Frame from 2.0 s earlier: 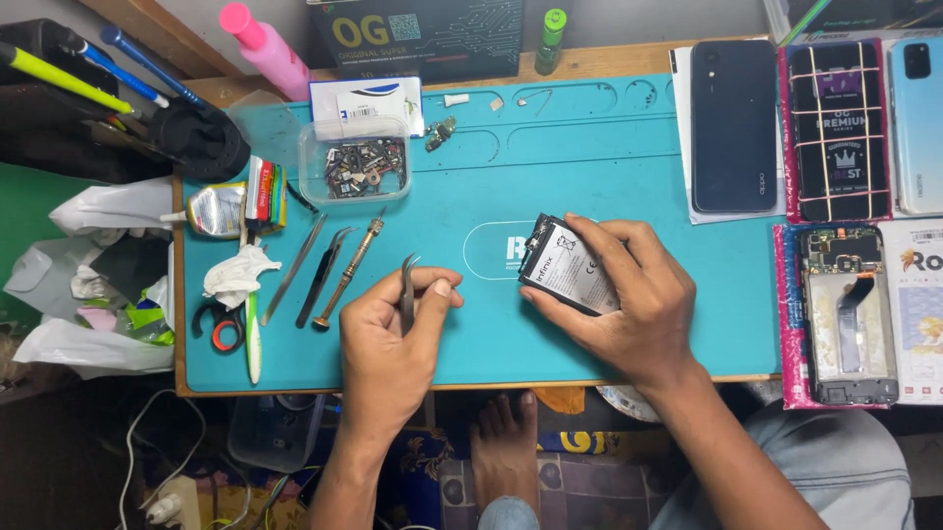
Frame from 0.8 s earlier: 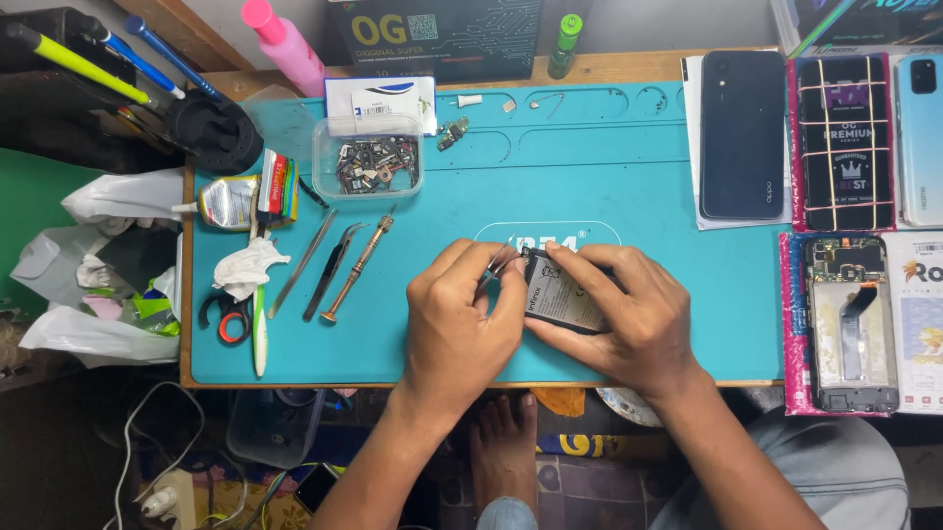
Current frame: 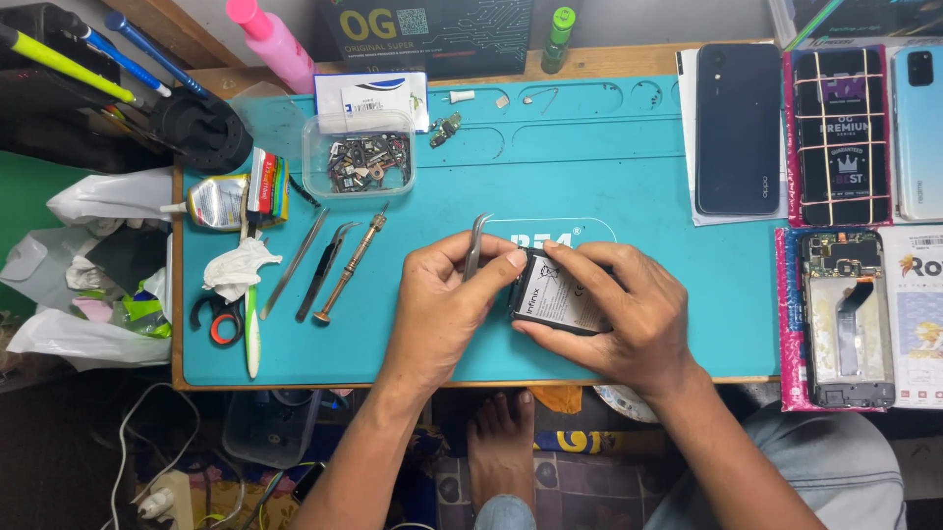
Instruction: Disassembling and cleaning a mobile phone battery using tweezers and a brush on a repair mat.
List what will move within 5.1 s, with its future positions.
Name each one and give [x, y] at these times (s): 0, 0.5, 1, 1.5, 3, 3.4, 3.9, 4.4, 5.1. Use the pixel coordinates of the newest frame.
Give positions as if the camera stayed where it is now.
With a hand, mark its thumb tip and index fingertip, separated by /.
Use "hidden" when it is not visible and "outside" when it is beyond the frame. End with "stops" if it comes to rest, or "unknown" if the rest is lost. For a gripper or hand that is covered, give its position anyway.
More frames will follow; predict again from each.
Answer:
Infinix phone battery: [564, 291] [568, 298] [573, 313] [573, 315] [568, 321] [565, 328] [566, 320] [564, 307] [567, 288]
curved silver tweezers: [470, 262] [474, 262] [472, 273] [473, 271] [475, 272] [469, 280] [472, 276] [470, 279] [451, 286]
left hand: [525, 259]/[519, 252] [514, 264]/[523, 264] [521, 285]/[528, 278] [522, 286]/[526, 281] [516, 282]/[525, 289] [516, 293]/[514, 306] [519, 288]/[522, 301] [516, 292]/[519, 293] [485, 261]/[501, 233]
right hand: [526, 312]/[548, 248] [520, 326]/[547, 250] [528, 347]/[552, 270] [530, 351]/[549, 272] [525, 359]/[539, 278] [525, 364]/[535, 286] [524, 355]/[537, 276] [526, 336]/[546, 262] [532, 307]/[558, 240]

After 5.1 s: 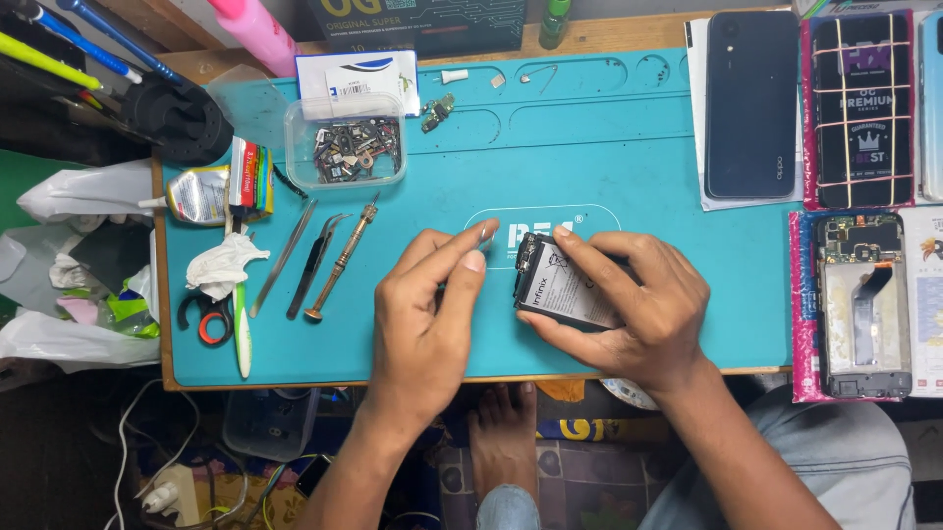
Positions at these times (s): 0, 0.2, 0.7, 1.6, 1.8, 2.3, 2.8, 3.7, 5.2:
curved silver tweezers: [445, 286] [466, 306] [477, 306] [469, 291] [469, 290] [472, 281] [485, 260] [476, 272] [399, 283]
left hand: [480, 258]/[497, 227] [500, 282]/[495, 260] [508, 285]/[507, 278] [503, 271]/[511, 275] [502, 272]/[512, 275] [515, 267]/[515, 264] [513, 253]/[521, 267] [501, 268]/[514, 272] [214, 324]/[182, 287]
right hand: [531, 303]/[558, 234] [522, 298]/[562, 233] [521, 298]/[564, 233] [522, 302]/[565, 234] [521, 303]/[564, 234] [520, 308]/[561, 238] [517, 326]/[552, 252] [515, 317]/[543, 243] [517, 319]/[538, 246]

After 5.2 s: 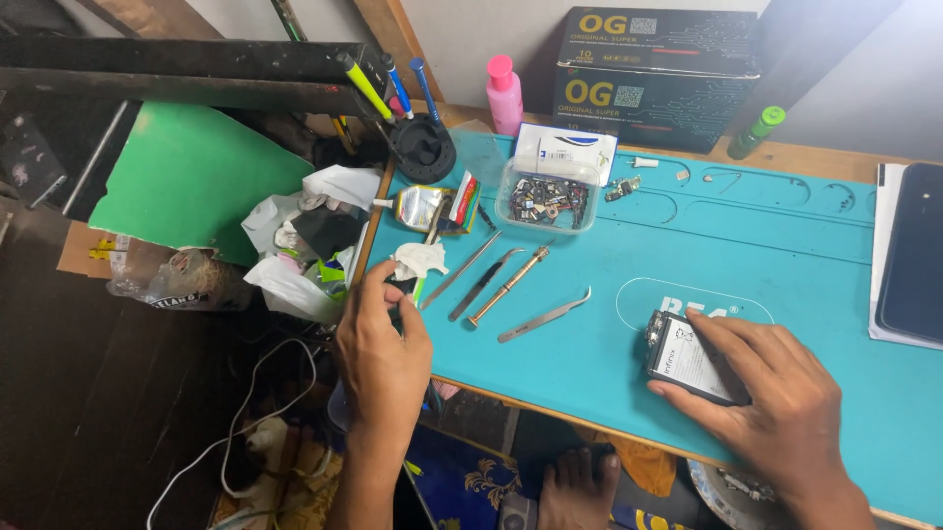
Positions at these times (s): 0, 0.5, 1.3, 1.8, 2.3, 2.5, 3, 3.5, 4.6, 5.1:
green and white toothbrush: [421, 268] [436, 252] [561, 351] [577, 344] [591, 362] [596, 370] [602, 357] [606, 386] [618, 399] [602, 329]
crumpled white tissue: [418, 259] [422, 245] [377, 236] stops
left hand: [401, 302]/[394, 267] [391, 301]/[398, 279] [543, 371]/[559, 346] [561, 356]/[589, 335] [570, 381]/[597, 354] [576, 389]/[605, 359] [574, 372]/[606, 347] [586, 412]/[609, 380] [612, 428]/[618, 398] [596, 363]/[596, 330]
right hand: [653, 377]/[695, 317] [654, 374]/[696, 315] [661, 397]/[680, 330] stops

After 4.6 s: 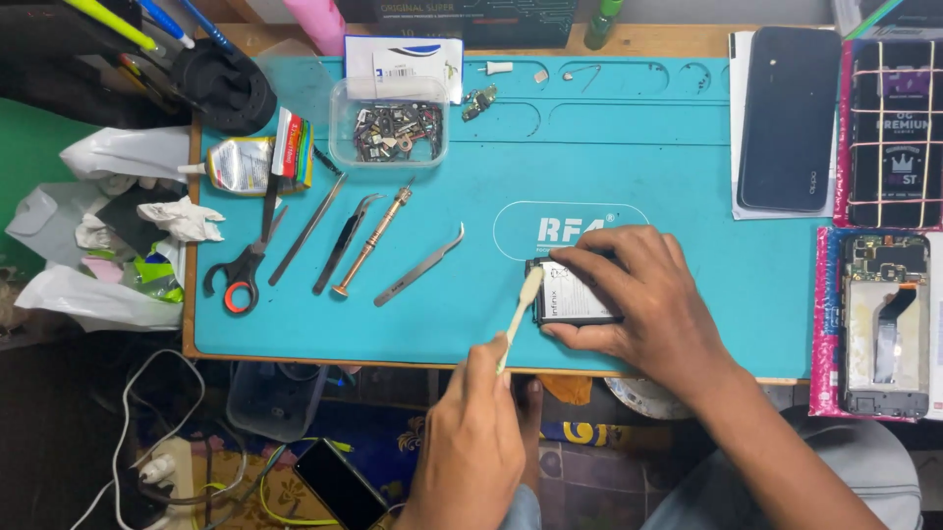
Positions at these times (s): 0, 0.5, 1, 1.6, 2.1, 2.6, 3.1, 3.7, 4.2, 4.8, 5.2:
Infinix phone battery: [581, 290] [580, 294] [597, 298] [594, 300] [597, 299] [594, 298] [593, 302] [591, 300] stops
green and white toothbrush: [508, 343] [470, 276] [230, 224] [273, 234] stops
left hand: [505, 377]/[508, 342] [467, 316]/[464, 279] [225, 254]/[213, 218] [541, 283]/[548, 278] [544, 277]/[550, 284] [543, 286]/[544, 307] [541, 275]/[543, 287] [544, 266]/[544, 280] [547, 289]/[553, 296] [545, 292]/[541, 298] [544, 275]/[550, 277]
right hand: [546, 329]/[559, 255] [548, 330]/[561, 256] [561, 336]/[592, 253] [553, 338]/[587, 259] [553, 338]/[585, 258] [552, 336]/[586, 258] [552, 343]/[582, 261] [550, 337]/[579, 261] [557, 328]/[596, 249] [553, 330]/[589, 255] [551, 329]/[590, 255]

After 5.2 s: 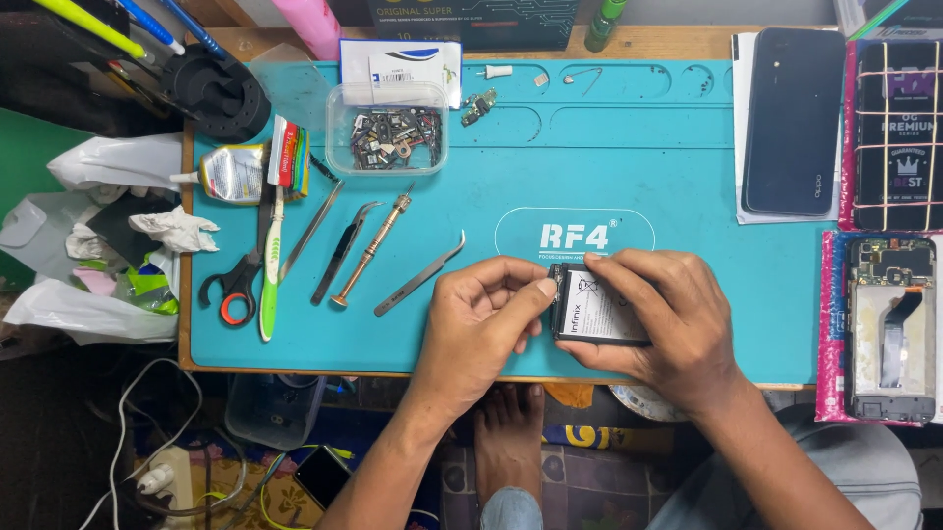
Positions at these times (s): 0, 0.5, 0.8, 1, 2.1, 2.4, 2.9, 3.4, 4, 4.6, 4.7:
Infinix phone battery: [604, 303] [609, 298] [608, 291] [611, 288] [611, 287] [609, 288] [606, 288] [606, 287] [607, 288] [603, 289] [600, 284]
left hand: [552, 285]/[557, 286] [557, 291]/[562, 300] [556, 293]/[559, 306] [557, 300]/[556, 317] [554, 310]/[560, 303] [552, 309]/[560, 311] [551, 309]/[556, 314] [554, 307]/[559, 309] [551, 312]/[557, 314] [556, 300]/[554, 321] [550, 298]/[554, 317]
right hand: [559, 338]/[598, 263] [564, 331]/[608, 253] [562, 322]/[607, 245] [563, 319]/[611, 242] [565, 322]/[611, 238] [561, 321]/[609, 239] [561, 325]/[607, 241] [560, 322]/[608, 239] [561, 322]/[609, 239] [559, 328]/[601, 244] [558, 326]/[591, 240]

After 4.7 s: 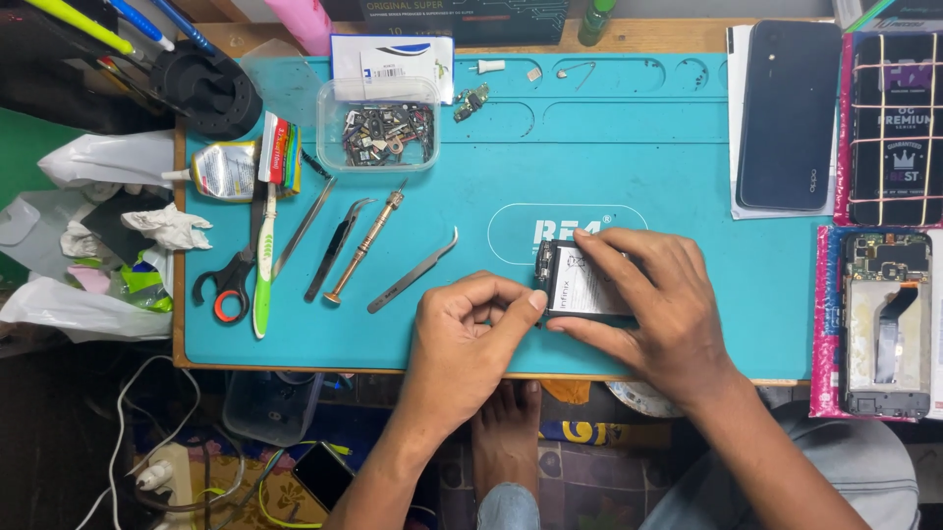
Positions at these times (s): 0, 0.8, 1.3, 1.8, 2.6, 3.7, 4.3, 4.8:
Infinix phone battery: [591, 280] [582, 275] [581, 286] [586, 285] [585, 297] [505, 222] stops
left hand: [541, 294]/[546, 313] [531, 304]/[532, 257] [539, 294]/[532, 248] [537, 287]/[536, 244] [494, 302]/[500, 270] [360, 264]/[357, 255] [340, 274]/[335, 265] [349, 281]/[317, 251]
right hand: [550, 322]/[582, 235] [557, 302]/[565, 238] [547, 311]/[565, 249] [549, 313]/[568, 247] [563, 326]/[568, 276] [495, 249]/[486, 185] [507, 256]/[514, 194] [513, 256]/[520, 198]

